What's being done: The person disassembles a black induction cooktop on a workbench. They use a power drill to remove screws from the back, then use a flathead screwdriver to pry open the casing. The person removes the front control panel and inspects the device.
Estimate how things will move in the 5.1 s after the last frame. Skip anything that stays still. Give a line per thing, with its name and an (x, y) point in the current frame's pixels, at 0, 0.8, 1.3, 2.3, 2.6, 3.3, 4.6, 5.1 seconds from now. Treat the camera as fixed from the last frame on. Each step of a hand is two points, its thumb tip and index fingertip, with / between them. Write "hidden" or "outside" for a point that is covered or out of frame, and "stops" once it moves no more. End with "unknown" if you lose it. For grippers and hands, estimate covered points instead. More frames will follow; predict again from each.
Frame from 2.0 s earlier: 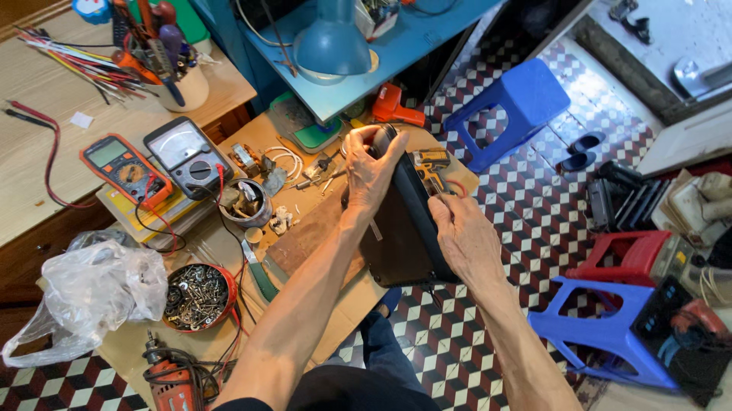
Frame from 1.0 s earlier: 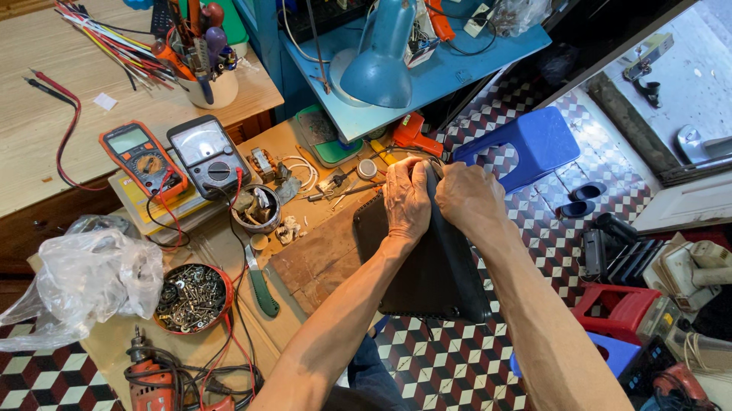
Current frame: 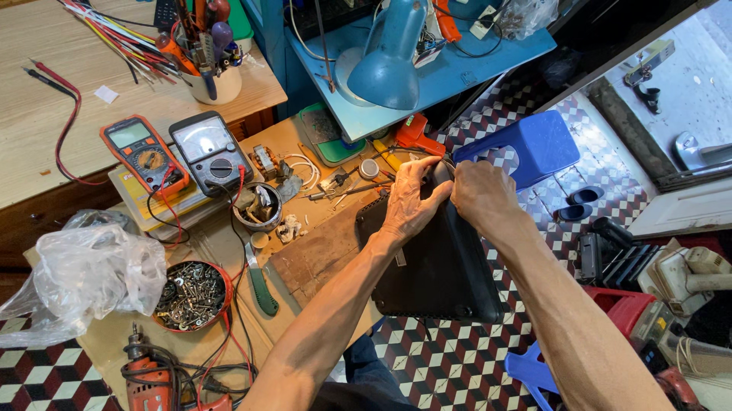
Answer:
black induction cooktop: (435, 253) (428, 255) (417, 250) (351, 223) (359, 208) (366, 214) (330, 233) (335, 243)
orange-handled knife: (458, 198) (454, 187) (449, 189) (463, 186) (473, 121) (492, 148) (447, 135) (417, 121)
left hand: (450, 186)/(434, 156) (440, 188)/(422, 162) (477, 357)/(455, 276) (345, 301)/(338, 240) (332, 282)/(338, 214) (307, 278)/(337, 221) (286, 256)/(250, 280) (288, 271)/(254, 291)
right hand: (461, 178)/(464, 184) (460, 188)/(442, 193) (455, 187)/(442, 198) (431, 150)/(416, 138) (467, 173)/(447, 167) (458, 161)/(449, 160) (415, 169)/(401, 167) (403, 161)/(393, 171)

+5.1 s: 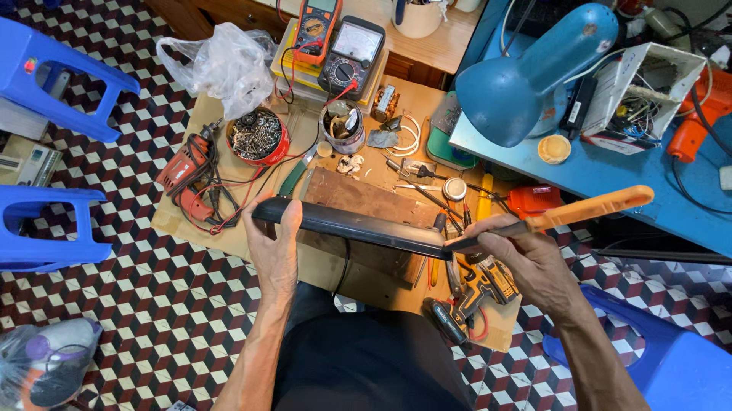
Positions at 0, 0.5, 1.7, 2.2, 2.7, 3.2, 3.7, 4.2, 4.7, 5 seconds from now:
black induction cooktop: (355, 231) (362, 230) (358, 227) (345, 231) (356, 216) (363, 215) (368, 204) (385, 212) (362, 206) (354, 238)
orange-handled knife: (547, 220) (509, 211) (352, 188) (325, 149) (322, 233) (385, 161) (529, 256) (427, 265) (423, 280) (438, 282)
left hand: (293, 205)/(271, 194) (286, 208)/(268, 195) (309, 210)/(278, 201) (316, 211)/(280, 199) (321, 201)/(280, 188) (312, 198)/(295, 185) (313, 177)/(317, 167) (302, 169)/(313, 165) (273, 174)/(288, 176) (252, 230)/(258, 232)
right hand: (487, 238)/(470, 236) (446, 219)/(437, 209) (298, 202)/(290, 193) (288, 187)/(288, 183) (292, 206)/(275, 195) (328, 184)/(321, 176) (469, 235)/(448, 236) (424, 252)/(409, 245) (422, 265)/(416, 259) (435, 268)/(427, 264)

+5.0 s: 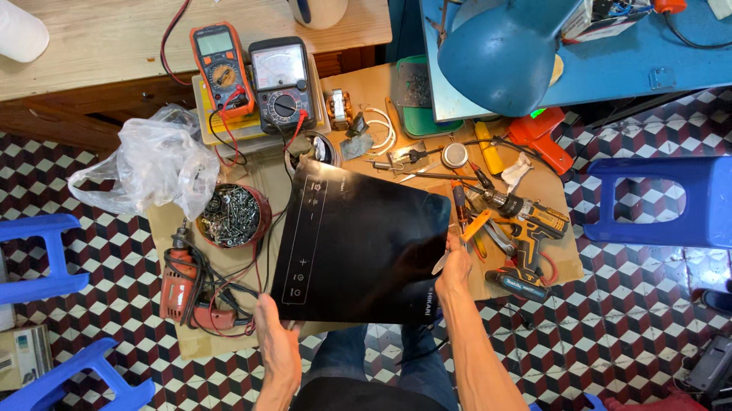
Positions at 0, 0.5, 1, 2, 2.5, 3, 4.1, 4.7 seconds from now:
black induction cooktop: (364, 245) (391, 249) (398, 244) (398, 234) (401, 228) (398, 272) (396, 283) (396, 276)
orange-handled knife: (463, 240) (487, 204) (490, 208) (506, 213) (529, 213) (532, 244) (526, 252) (521, 247)
left hand: (262, 300)/(268, 294) (314, 302)/(320, 305) (321, 248)/(318, 243) (301, 240)/(312, 249) (283, 248)/(298, 246) (280, 289)/(287, 274) (291, 307)/(284, 285) (290, 295)/(288, 273)
right hand: (453, 229)/(443, 228) (476, 212)/(468, 207) (482, 219)/(475, 213) (498, 217)/(485, 209) (515, 230)/(507, 216) (523, 262)/(507, 251) (517, 274)/(498, 270) (517, 265)/(496, 259)

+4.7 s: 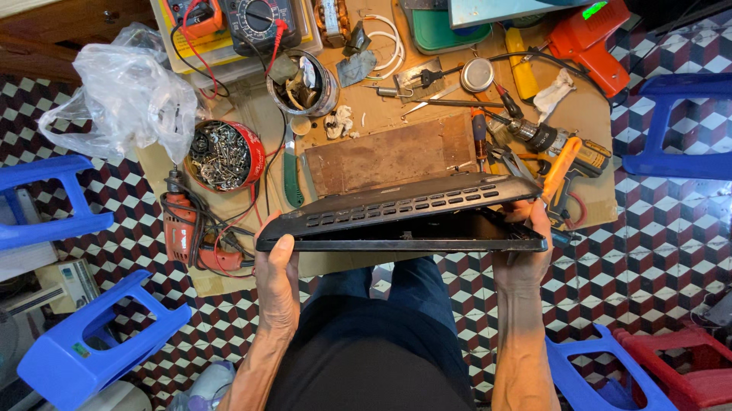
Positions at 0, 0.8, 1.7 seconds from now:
black induction cooktop: (403, 217) (418, 223) (429, 221)
orange-handled knife: (554, 183) (557, 183) (573, 182)
left hand: (284, 239)/(284, 214) (290, 248)/(286, 216) (298, 255)/(292, 215)
right hand: (546, 204)/(521, 197) (533, 216)/(522, 223) (562, 216)/(540, 214)

